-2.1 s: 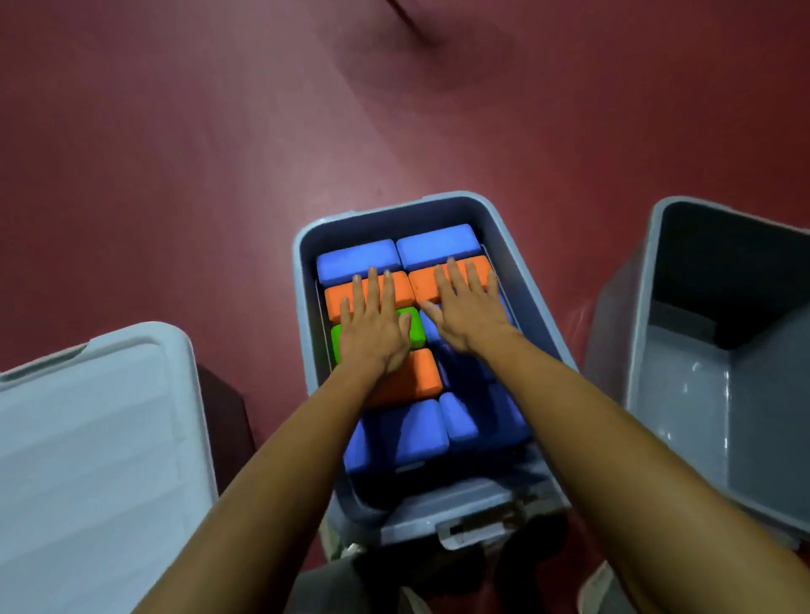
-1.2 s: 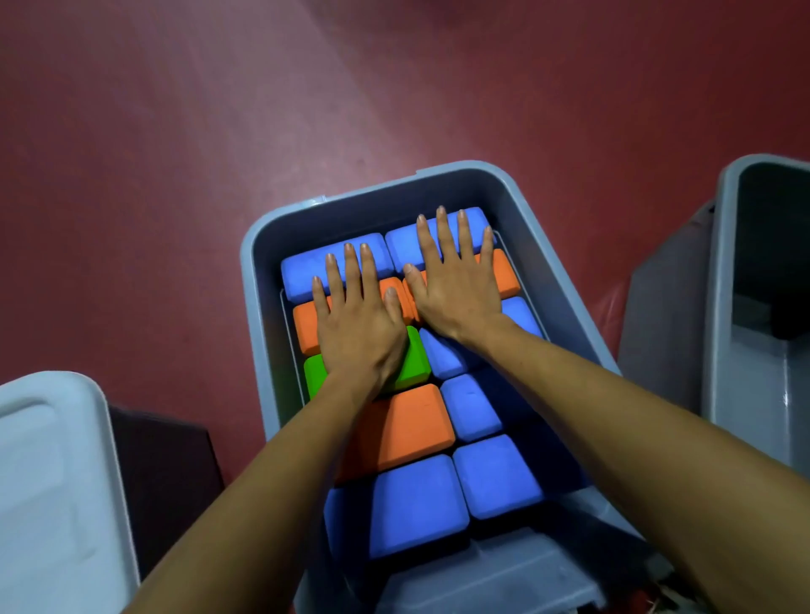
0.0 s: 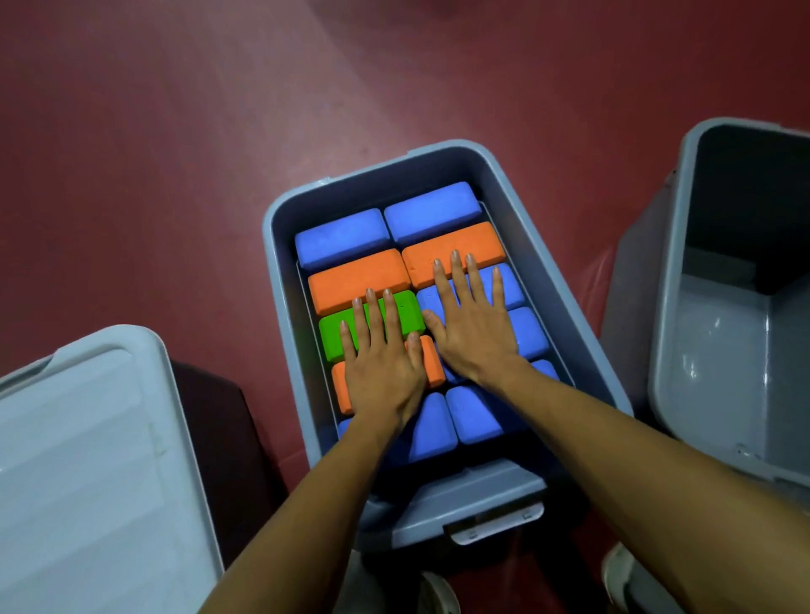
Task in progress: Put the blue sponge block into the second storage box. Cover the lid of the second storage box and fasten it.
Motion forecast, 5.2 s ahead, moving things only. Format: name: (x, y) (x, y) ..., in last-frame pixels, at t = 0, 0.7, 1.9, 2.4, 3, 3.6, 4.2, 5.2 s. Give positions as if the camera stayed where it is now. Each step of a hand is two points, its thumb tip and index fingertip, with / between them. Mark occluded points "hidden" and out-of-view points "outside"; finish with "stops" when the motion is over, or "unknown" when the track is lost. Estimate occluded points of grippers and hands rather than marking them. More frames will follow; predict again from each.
left hand: (408, 333)/(380, 297) (436, 398)/(400, 354) (433, 376)/(400, 336) (406, 411)/(370, 355) outside outside outside outside
right hand: (430, 310)/(447, 265) (453, 386)/(470, 331) (449, 357)/(462, 309) (451, 422)/(468, 357) outside outside outside outside

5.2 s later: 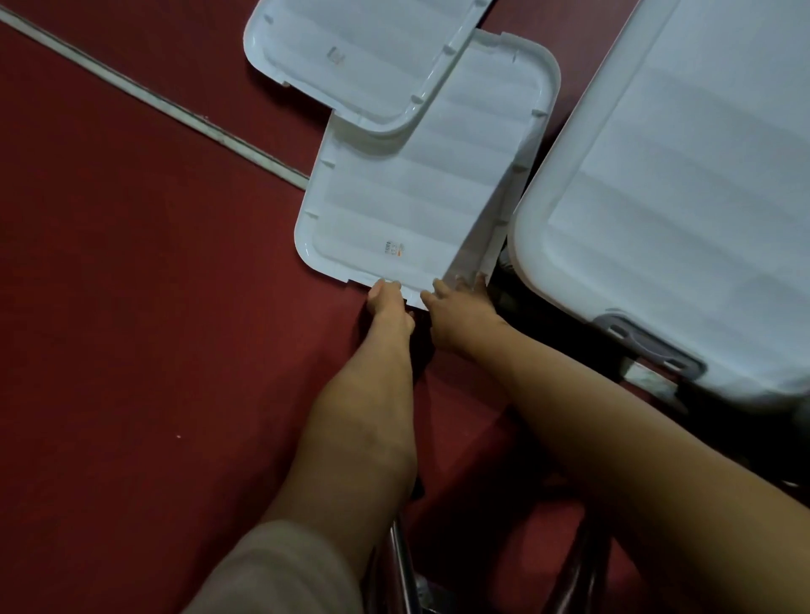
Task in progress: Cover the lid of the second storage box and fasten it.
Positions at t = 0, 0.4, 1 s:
white plastic box lid: (424, 177) (408, 179) (379, 144)
left hand: (405, 289)/(405, 279) (369, 263)/(367, 269) (314, 221)/(301, 208)
right hand: (431, 322)/(427, 296) (443, 318)/(439, 283) (416, 268)/(391, 218)

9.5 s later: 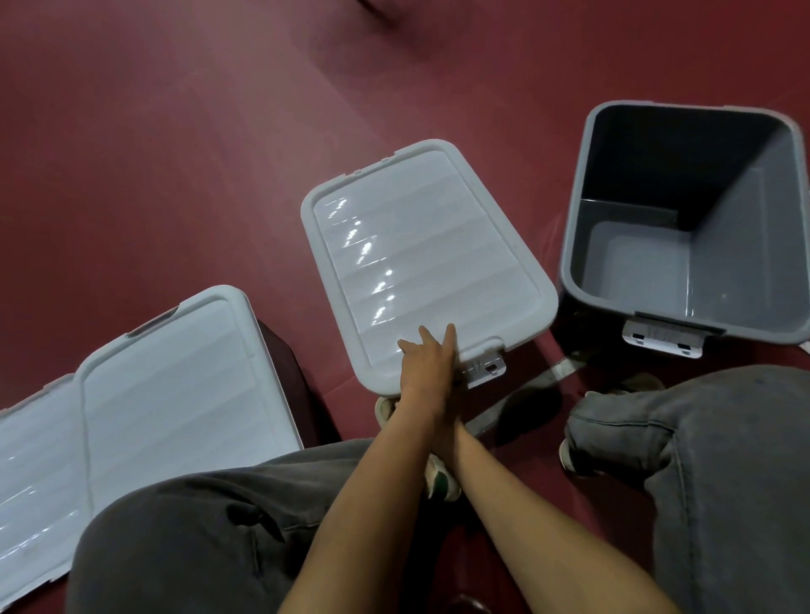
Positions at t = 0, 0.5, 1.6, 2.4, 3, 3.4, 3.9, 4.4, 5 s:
white plastic box lid: hidden (427, 265) (423, 266) (421, 261) (433, 278) (435, 281) (429, 272) (426, 271) (419, 268)

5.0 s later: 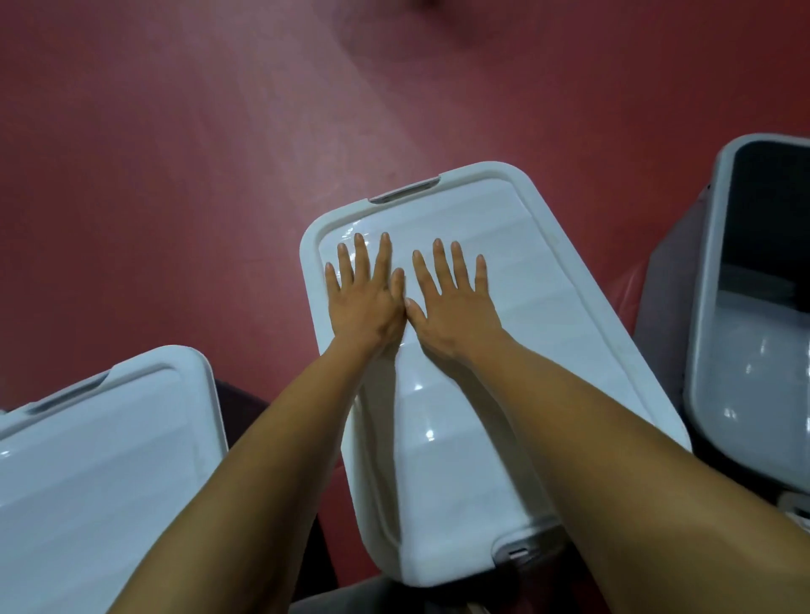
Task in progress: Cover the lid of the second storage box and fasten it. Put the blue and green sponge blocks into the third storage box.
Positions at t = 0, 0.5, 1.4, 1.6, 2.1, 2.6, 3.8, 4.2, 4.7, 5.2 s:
grey storage box: (747, 323) (747, 323) (747, 323) (747, 323) (747, 323) (747, 323) outside (809, 562) stops
left hand: (397, 270)/(379, 235) (540, 309)/(536, 236) unknown
right hand: (406, 300)/(423, 252) (544, 339)/(545, 259) unknown

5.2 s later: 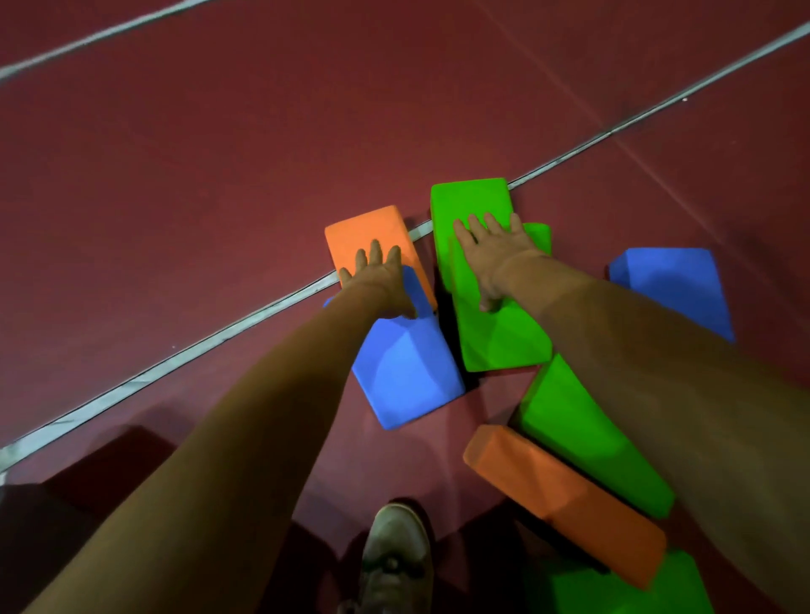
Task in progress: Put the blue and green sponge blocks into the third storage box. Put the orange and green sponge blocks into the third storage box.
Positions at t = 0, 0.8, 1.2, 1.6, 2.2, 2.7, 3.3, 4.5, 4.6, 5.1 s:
blue sponge block: (400, 354) (255, 383) hidden hidden outside outside outside outside stops
green sponge block: (502, 308) (439, 320) hidden hidden outside outside outside outside stops
left hand: (416, 317)/(391, 248) (310, 389)/(277, 282) unknown
right hand: (488, 309)/(463, 217) (412, 354)/(357, 258) unknown

